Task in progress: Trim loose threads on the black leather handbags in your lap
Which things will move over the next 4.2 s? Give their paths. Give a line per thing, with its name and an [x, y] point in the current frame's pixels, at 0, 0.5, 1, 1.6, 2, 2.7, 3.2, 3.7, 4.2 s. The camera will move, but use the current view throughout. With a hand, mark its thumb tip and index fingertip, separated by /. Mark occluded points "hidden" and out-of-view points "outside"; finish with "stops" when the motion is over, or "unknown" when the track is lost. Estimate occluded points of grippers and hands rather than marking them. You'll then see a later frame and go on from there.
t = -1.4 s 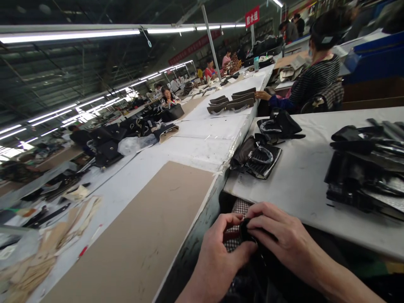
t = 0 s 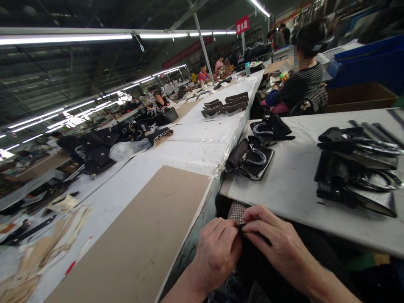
black leather handbag: [254, 269] [250, 265] [250, 267] [257, 272] [267, 262] [262, 255] [263, 260] [266, 262] [272, 269]
left hand: [236, 235]/[243, 240] [235, 234]/[242, 239] [233, 235]/[241, 238] [245, 240]/[242, 233] [248, 228]/[245, 231] [246, 222]/[250, 222] [249, 228]/[256, 223] [254, 223]/[257, 225] [255, 249]/[253, 232]
right hand: [250, 230]/[243, 233] [253, 234]/[247, 239] [251, 231]/[246, 238] [249, 234]/[253, 227] [265, 228]/[261, 217] [262, 227]/[252, 224] [260, 226]/[253, 230] [267, 228]/[255, 225] [267, 238]/[254, 223]

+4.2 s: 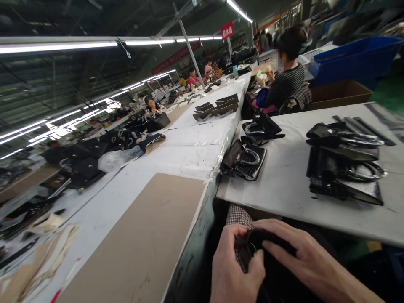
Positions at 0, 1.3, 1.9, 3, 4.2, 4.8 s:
black leather handbag: [271, 276] [236, 258] [228, 279] [232, 273] [237, 270] [240, 264]
left hand: [253, 256]/[250, 237] [219, 233]/[222, 223] [207, 245]/[215, 241] [219, 239]/[211, 240] [220, 234]/[221, 233] [222, 235]/[220, 229]
right hand: [264, 243]/[251, 228] [225, 220]/[216, 220] [223, 233]/[217, 235] [228, 228]/[216, 226] [227, 226]/[220, 233] [226, 219]/[223, 230]

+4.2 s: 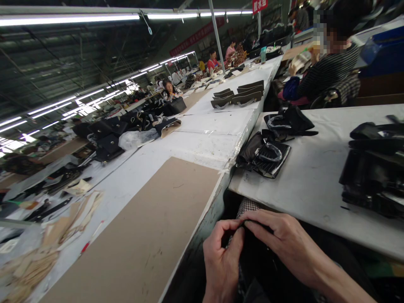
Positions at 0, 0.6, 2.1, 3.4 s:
black leather handbag: [260, 269] [264, 264] [284, 262] [298, 236]
left hand: [241, 229]/[241, 227] [244, 230]/[240, 223] [258, 220]/[264, 214] [274, 189]/[275, 196]
right hand: [251, 222]/[242, 227] [250, 214]/[244, 224] [316, 254]/[290, 235] [291, 201]/[286, 207]

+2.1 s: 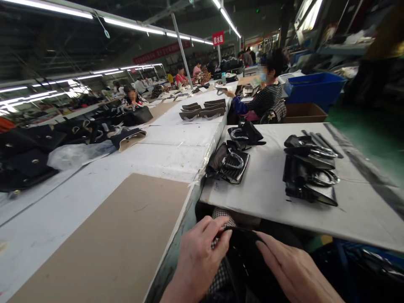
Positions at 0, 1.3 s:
black leather handbag: [249, 269] [259, 238]
left hand: [225, 232]/[230, 224] [238, 197]/[239, 203]
right hand: [271, 252]/[252, 239] [252, 206]/[249, 213]

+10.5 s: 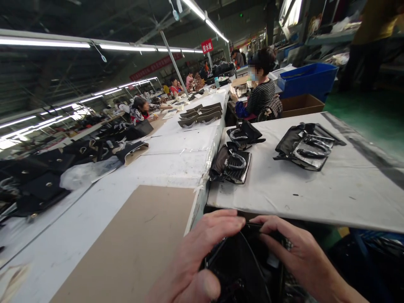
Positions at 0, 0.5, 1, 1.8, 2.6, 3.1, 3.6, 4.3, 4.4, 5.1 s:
black leather handbag: [243, 268] [237, 270] [233, 270] [234, 270] [244, 271] [254, 262] [246, 255] [235, 261] [234, 264] [244, 261]
left hand: [228, 283]/[238, 239] outside [219, 257]/[217, 249] [215, 261]/[218, 253] [239, 231]/[234, 247] [224, 229]/[229, 248] [217, 227]/[218, 241] [225, 234]/[229, 210] [227, 235]/[231, 219] [217, 230]/[217, 215]
right hand: [263, 235]/[263, 239] [253, 229]/[254, 234] [251, 221]/[254, 224] [250, 219]/[254, 227] [248, 225]/[253, 230] [232, 217]/[236, 209] [263, 287]/[281, 302] [259, 263]/[240, 244] [258, 268]/[238, 249] [264, 241]/[243, 224]

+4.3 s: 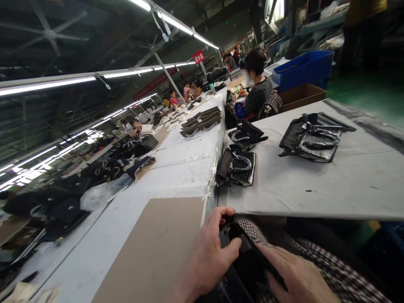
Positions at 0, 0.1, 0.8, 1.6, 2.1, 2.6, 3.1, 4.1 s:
black leather handbag: [247, 269] [247, 273] [255, 270] [248, 283] [255, 280] [254, 294] [252, 289] [249, 260]
left hand: [233, 242]/[234, 216] [235, 242]/[238, 225] [224, 239]/[222, 223] [224, 244]/[221, 252] [224, 240]/[223, 251] [228, 247]/[227, 262] [230, 253]/[229, 265] unknown
right hand: [274, 270]/[252, 251] [275, 275]/[251, 256] [274, 247]/[251, 229] [259, 256]/[243, 244] [255, 249]/[245, 243] [257, 260]/[252, 266] [251, 248]/[249, 259] [250, 264]/[246, 259]

